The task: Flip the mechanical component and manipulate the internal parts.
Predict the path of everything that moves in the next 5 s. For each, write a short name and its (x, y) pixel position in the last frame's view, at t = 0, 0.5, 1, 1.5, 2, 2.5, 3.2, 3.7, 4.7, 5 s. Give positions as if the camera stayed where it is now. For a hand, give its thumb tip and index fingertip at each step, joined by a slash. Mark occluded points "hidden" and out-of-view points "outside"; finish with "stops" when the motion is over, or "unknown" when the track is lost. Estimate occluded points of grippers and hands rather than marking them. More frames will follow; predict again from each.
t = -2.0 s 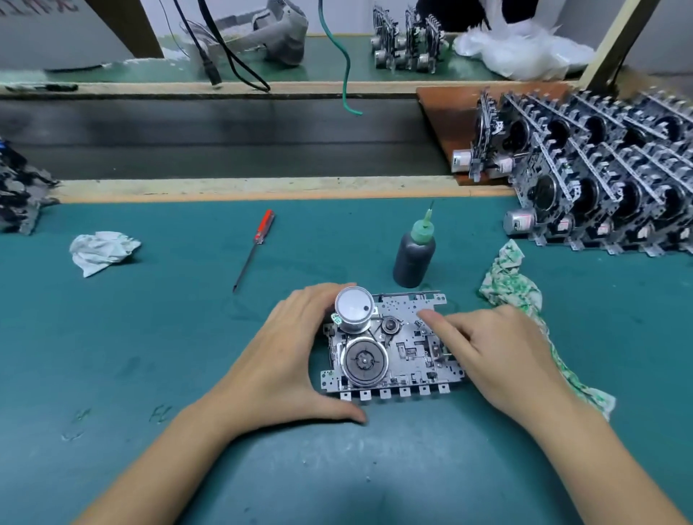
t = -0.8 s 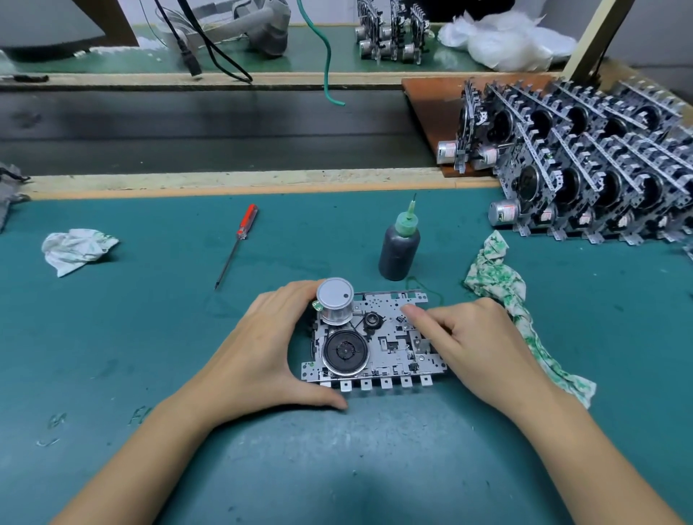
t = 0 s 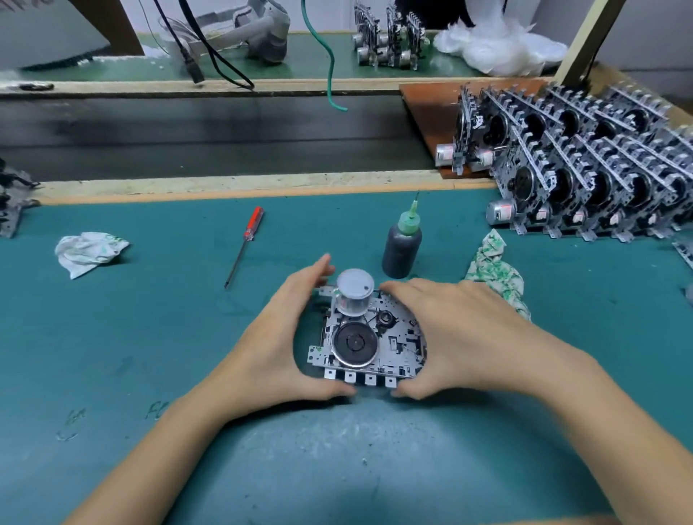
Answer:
metal cassette mechanism: (371, 338) (335, 331) (332, 325) (336, 326) (339, 328) stops
green-handled screwdriver: hidden (473, 321) (420, 316) (481, 381) (470, 365) (453, 380) (456, 389) (463, 392) (477, 398) (473, 394)
left hand: (362, 394)/(340, 259) (290, 259)/(401, 286) (289, 268)/(367, 293) (302, 272)/(370, 294) (306, 274)/(372, 296) (309, 272)/(372, 295) (309, 271)/(367, 296) (310, 273)/(370, 298) (314, 271)/(376, 295) (305, 268)/(379, 296)
right hand: (385, 388)/(368, 279) (361, 381)/(327, 380) (411, 307)/(430, 305) (388, 319)/(411, 349) (402, 303)/(409, 342) (376, 337)/(403, 387) (377, 339)/(410, 383) (375, 332)/(407, 386) (374, 336)/(429, 373) (373, 326)/(427, 369)

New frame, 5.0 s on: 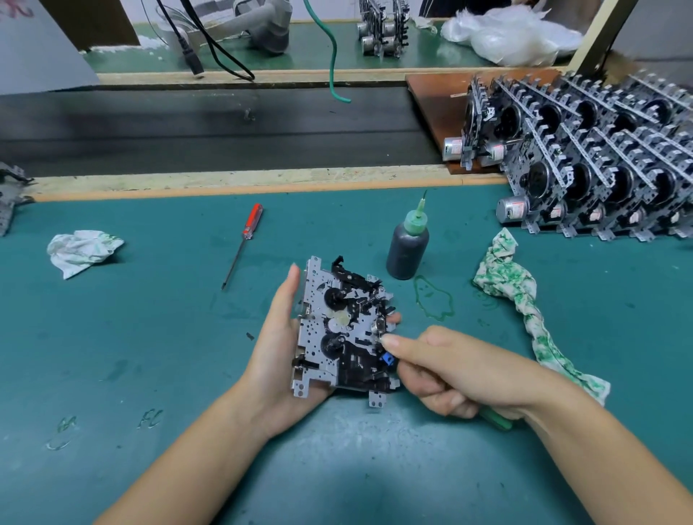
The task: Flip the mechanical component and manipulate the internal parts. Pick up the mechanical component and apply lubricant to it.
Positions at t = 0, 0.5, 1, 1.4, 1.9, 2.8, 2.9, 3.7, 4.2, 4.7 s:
metal cassette mechanism: (345, 330) (350, 324) (334, 326) (344, 334) (341, 333) (341, 332) (341, 332) (341, 334) (347, 342) (356, 376)
green-handled screwdriver: (484, 409) (474, 372) (484, 343) (491, 323) stops
dark lubricant bottle with green nozzle: (407, 248) (407, 248) (407, 248) (408, 251) (499, 239) (468, 272) (470, 271) (449, 254) (425, 252) (423, 257)
left hand: (305, 270)/(383, 300) (305, 265)/(393, 298) (308, 271)/(380, 298) (314, 282)/(376, 305) (307, 287)/(392, 312) (318, 283)/(403, 309) (319, 284)/(402, 308) (320, 283)/(394, 311) (322, 282)/(384, 309) (368, 311)/(397, 357)
right hand: (377, 333)/(434, 381) (413, 300)/(423, 331) (414, 293)/(426, 264) (396, 267)/(417, 244) (521, 207)/(507, 224) (468, 236)/(467, 270) (469, 234)/(466, 269) (432, 256)/(457, 224) (407, 257)/(432, 227) (413, 407)/(418, 327)

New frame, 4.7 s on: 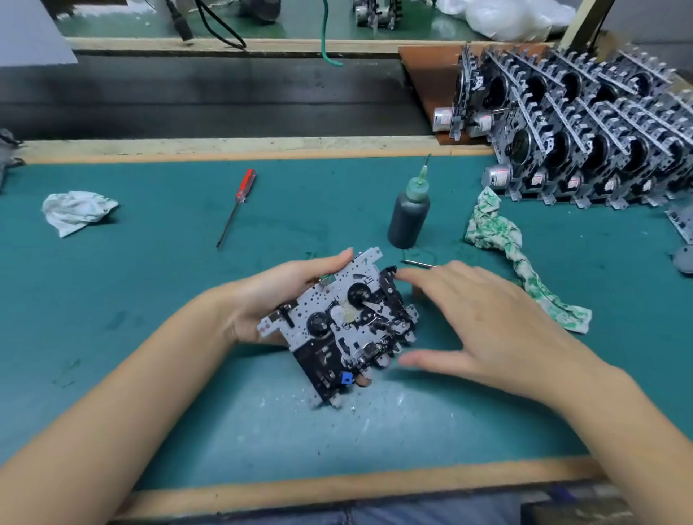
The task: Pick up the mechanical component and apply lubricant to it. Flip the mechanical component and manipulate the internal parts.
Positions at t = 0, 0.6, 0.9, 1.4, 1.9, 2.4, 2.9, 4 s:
metal cassette mechanism: (344, 324) (350, 318) (354, 313) stops
left hand: (356, 262)/(383, 308) (349, 390)/(270, 379) (355, 373)/(281, 365) (354, 376)/(283, 352) (352, 375)/(275, 357) (358, 380)/(291, 358) (357, 363)/(285, 358) (351, 356)/(276, 364)
right hand: (395, 346)/(403, 281) (381, 359)/(429, 337) (383, 353)/(438, 345) (384, 345)/(439, 345) (387, 347)/(436, 344) (384, 356)/(434, 337) (384, 346)/(435, 340) (384, 366)/(437, 349)

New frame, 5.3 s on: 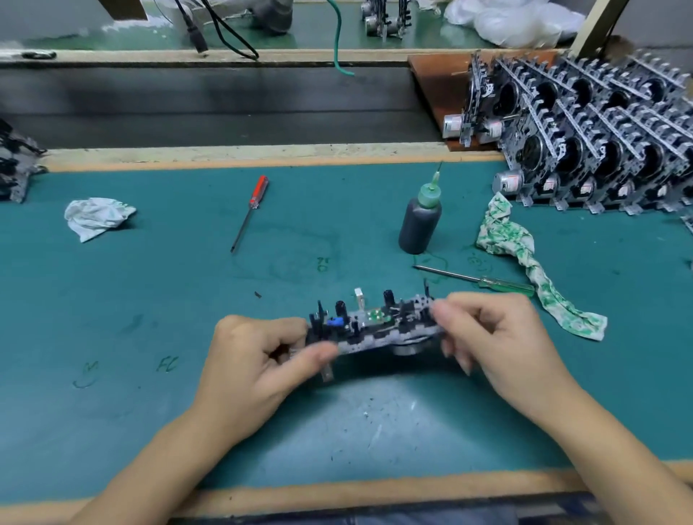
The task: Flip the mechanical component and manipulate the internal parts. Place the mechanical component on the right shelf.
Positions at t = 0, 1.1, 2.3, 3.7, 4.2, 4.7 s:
metal cassette mechanism: (370, 328) (382, 302) (380, 301) (406, 306) outside outside
left hand: (347, 332)/(288, 352) (391, 286)/(398, 270) (384, 286)/(395, 275) (407, 225)/(428, 242) outside (670, 228)/outside
right hand: (435, 307)/(451, 356) (390, 316)/(391, 278) (422, 331)/(422, 291) (402, 288)/(445, 290) outside outside

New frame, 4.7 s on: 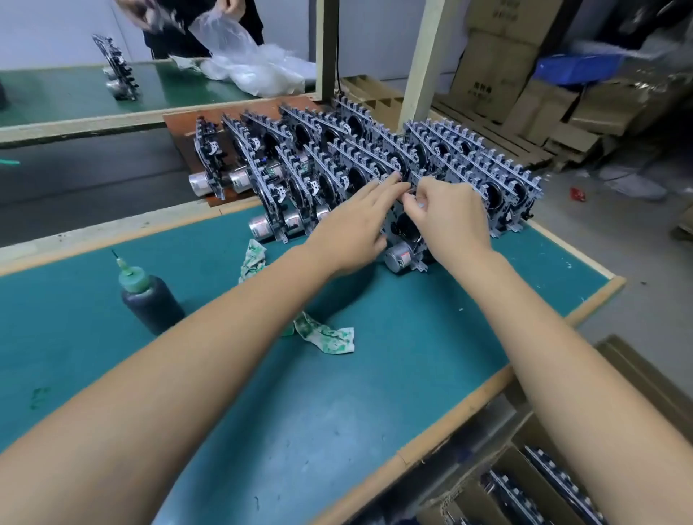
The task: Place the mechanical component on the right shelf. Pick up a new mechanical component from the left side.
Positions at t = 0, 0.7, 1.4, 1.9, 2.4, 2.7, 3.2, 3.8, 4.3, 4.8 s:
metal cassette mechanism: (407, 233) hidden hidden hidden hidden hidden (325, 247) stops
metal cassette mechanism: outside outside outside outside outside outside (64, 388) (123, 401) (147, 397) (142, 402)
left hand: (380, 234)/(405, 179) (336, 223)/(333, 231) outside outside outside outside outside (72, 491)/(17, 373) (78, 488)/(36, 365) (86, 493)/outside
right hand: (408, 191)/(422, 206) (339, 186)/(359, 208) outside outside outside outside (4, 396)/(26, 406) (40, 405)/(83, 391) (95, 348)/(114, 371) (86, 357)/(107, 381)

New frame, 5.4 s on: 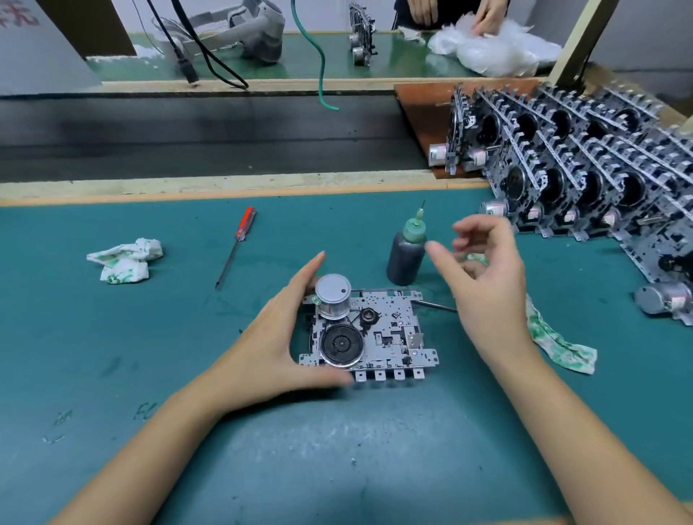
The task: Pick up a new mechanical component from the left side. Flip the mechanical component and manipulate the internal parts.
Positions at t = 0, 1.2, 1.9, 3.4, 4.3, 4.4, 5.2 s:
metal cassette mechanism: (368, 334) (340, 350) (332, 313) (329, 317) (334, 319) (335, 320) (339, 314)
green-handled screwdriver: (439, 306) (439, 306) hidden (442, 373) hidden hidden (460, 375)
left hand: (356, 382)/(334, 253) (331, 297)/(345, 268) (291, 254)/(377, 287) (302, 263)/(369, 289) (307, 265)/(366, 291) (308, 266)/(367, 291) (286, 256)/(369, 292)
right hand: (427, 242)/(454, 227) (358, 418)/(341, 318) (386, 316)/(375, 322) (365, 326)/(384, 372) (362, 321)/(419, 373) (364, 321)/(420, 373) (379, 307)/(420, 350)

